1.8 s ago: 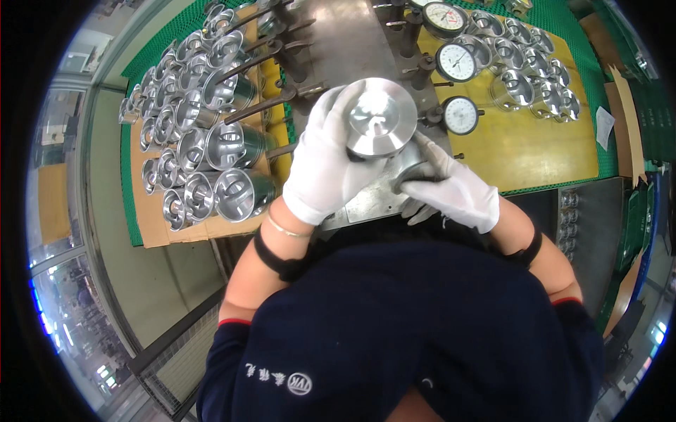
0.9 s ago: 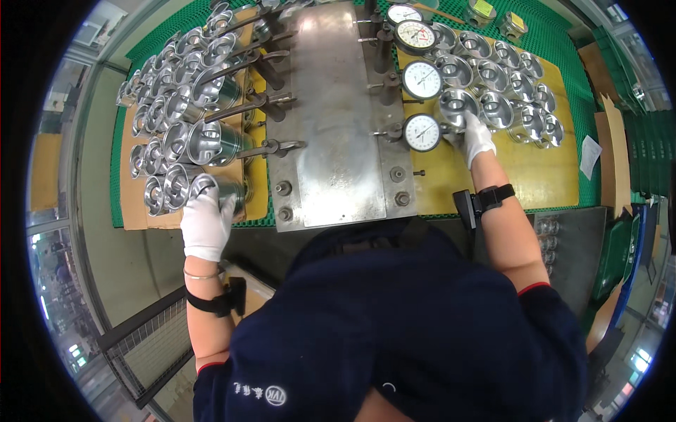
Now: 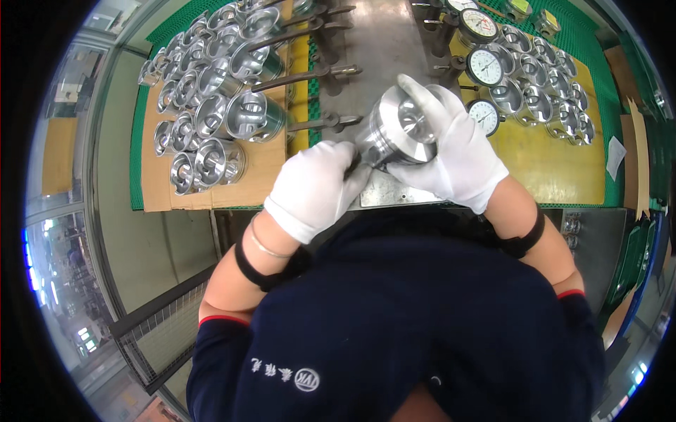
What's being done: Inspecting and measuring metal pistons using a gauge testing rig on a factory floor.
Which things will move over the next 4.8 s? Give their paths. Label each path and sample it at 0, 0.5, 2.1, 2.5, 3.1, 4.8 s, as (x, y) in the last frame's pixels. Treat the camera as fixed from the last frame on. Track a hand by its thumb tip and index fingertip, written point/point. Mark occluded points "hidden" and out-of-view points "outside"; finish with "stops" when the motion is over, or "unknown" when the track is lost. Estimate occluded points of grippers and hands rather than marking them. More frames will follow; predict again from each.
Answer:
silver metal piston: (396, 127) (400, 135) (575, 168) (573, 155) (591, 163) (591, 163)
silver metal piston: (218, 162) (218, 162) (226, 156) (222, 190) (399, 146) (546, 155)
left hand: (364, 168)/(350, 170) (396, 172)/(400, 98) (233, 158)/(214, 150) (206, 165)/(214, 175) (356, 182)/(360, 170) (305, 116)/(300, 72)
right hand: (399, 165)/(404, 83) (406, 166)/(406, 90) (577, 165)/(574, 167) (587, 164)/(602, 165) (406, 182)/(415, 80) (556, 161)/(536, 140)

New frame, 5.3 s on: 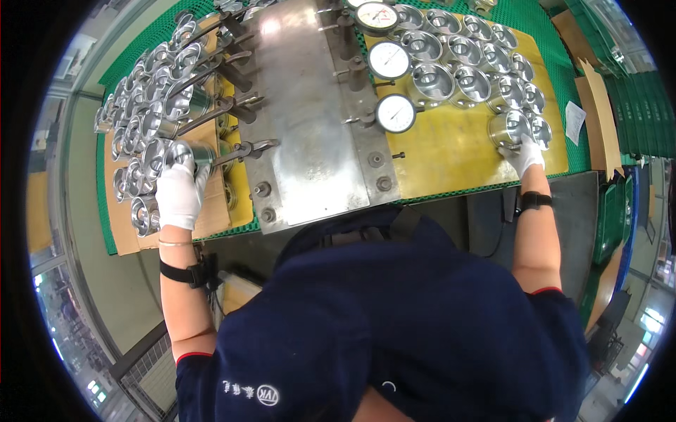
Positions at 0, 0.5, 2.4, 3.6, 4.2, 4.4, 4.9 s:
silver metal piston: (185, 160) (266, 183) (492, 126) (474, 121) stops
silver metal piston: (147, 215) (147, 215) (142, 185) (293, 160) (303, 173) (301, 172) (296, 173)
left hand: (202, 171)/(188, 165) (227, 211)/(235, 197) (157, 182)/(136, 168) (275, 197)/(262, 149) (314, 245)/(277, 137) (308, 239)/(287, 164) (283, 232)/(314, 193)
right hand: (502, 143)/(511, 135) (335, 219)/(327, 120) (505, 132)/(495, 121) (314, 190)/(291, 113) (323, 218)/(299, 108) (306, 216)/(297, 111) (294, 218)/(291, 125)

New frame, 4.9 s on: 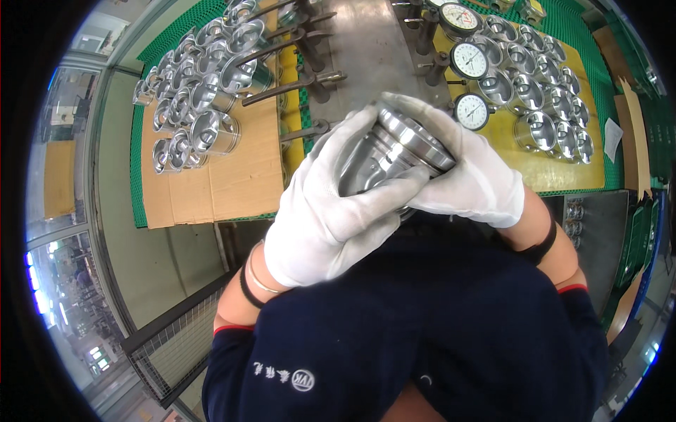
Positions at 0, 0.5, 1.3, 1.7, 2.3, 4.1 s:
silver metal piston: (396, 151) (392, 142) (393, 109) (392, 107) (536, 155) (497, 141)
pair of silver pistons: hidden hidden hidden (176, 100) (176, 111) (223, 188)
left hand: (364, 211)/(410, 173) (392, 180)/(378, 103) (402, 145)/(373, 71) (395, 137)/(377, 73) (185, 136)/(171, 115) (259, 245)/(225, 210)
right hand: (388, 196)/(385, 105) (399, 169)/(389, 100) (415, 183)/(423, 133) (414, 182)/(424, 133) (547, 159)/(542, 154) (502, 125)/(484, 87)

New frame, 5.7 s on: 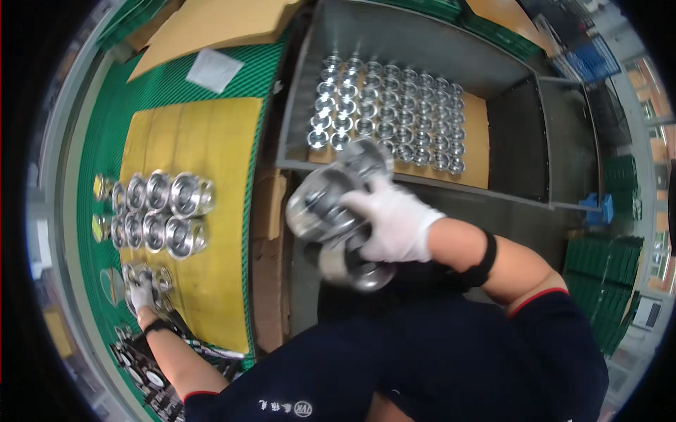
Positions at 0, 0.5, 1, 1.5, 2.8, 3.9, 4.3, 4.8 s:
bunch of four silver pistons: (343, 211) (534, 159) (520, 162) (491, 127) (479, 108) stops
bunch of four silver pistons: (145, 285) (262, 307) (451, 131) (452, 143) (483, 145) (474, 138) (481, 135) (481, 135)
left hand: (145, 271)/(128, 267) (253, 302)/(227, 288) (449, 146)/(435, 120) (457, 157)/(448, 138) (487, 151)/(486, 145) (468, 140)/(469, 131) (463, 162)/(466, 148) (453, 150)/(442, 132)
right hand: (368, 246)/(345, 206) (534, 166)/(533, 146) (520, 165)/(520, 155) (491, 130)/(488, 121) (496, 107)/(498, 101) (485, 146)/(482, 135) (491, 155)/(491, 144) (505, 166)/(503, 154)

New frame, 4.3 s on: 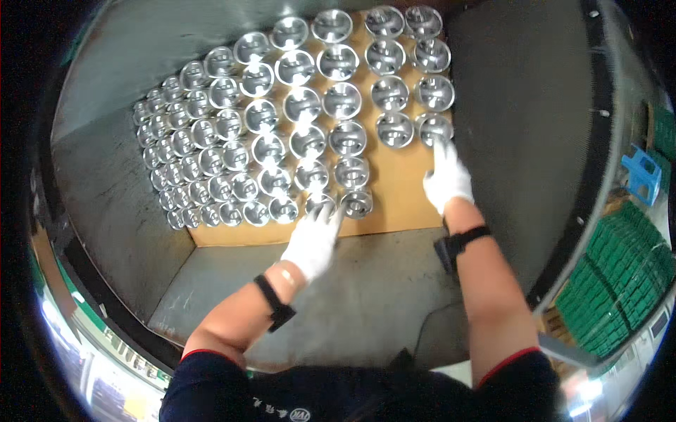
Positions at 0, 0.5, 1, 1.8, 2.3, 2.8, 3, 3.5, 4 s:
pair of silver pistons: (144, 361) (144, 361) (144, 361) (135, 361) (212, 308) (243, 261) (246, 249) (243, 235) (226, 245)
pair of silver pistons: hidden hidden (142, 370) (155, 365) (150, 332) (207, 245) (211, 241) (199, 240) (195, 242)
left hand: (333, 238)/(342, 202) (222, 347)/(201, 318) (144, 367)/(135, 367) (153, 364)/(145, 360) (149, 339)/(140, 321) (206, 245)/(202, 234) (214, 240)/(209, 233) (198, 234)/(196, 229) (123, 349)/(113, 347)
right hand: (432, 171)/(439, 137) (379, 319)/(387, 282) (173, 347)/(152, 324) (136, 361)/(132, 354) (220, 320)/(201, 295) (245, 263)/(245, 260) (250, 252)/(247, 247) (248, 249)/(240, 244) (206, 283)/(192, 262)

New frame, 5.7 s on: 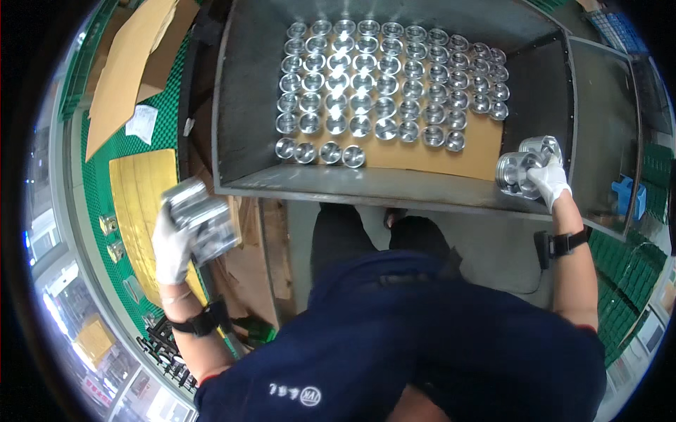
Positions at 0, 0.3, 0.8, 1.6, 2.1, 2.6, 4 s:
pair of silver pistons: (528, 169) (511, 165) (448, 168) (441, 168) (442, 165) (442, 165) hidden
pair of silver pistons: (201, 219) (359, 149) (394, 163) (394, 160) (396, 159) (396, 159) hidden
left hand: (193, 220)/(182, 202) (364, 158)/(351, 142) (399, 169)/(385, 163) (399, 162)/(385, 162) (376, 75)/(369, 69) outside (232, 396)/(234, 396)
right hand: (528, 170)/(536, 154) (512, 172)/(510, 169) (437, 170)/(445, 177) (446, 179)/(451, 179) (500, 160)/(501, 159) (493, 188)/(495, 179) (229, 370)/(220, 363)

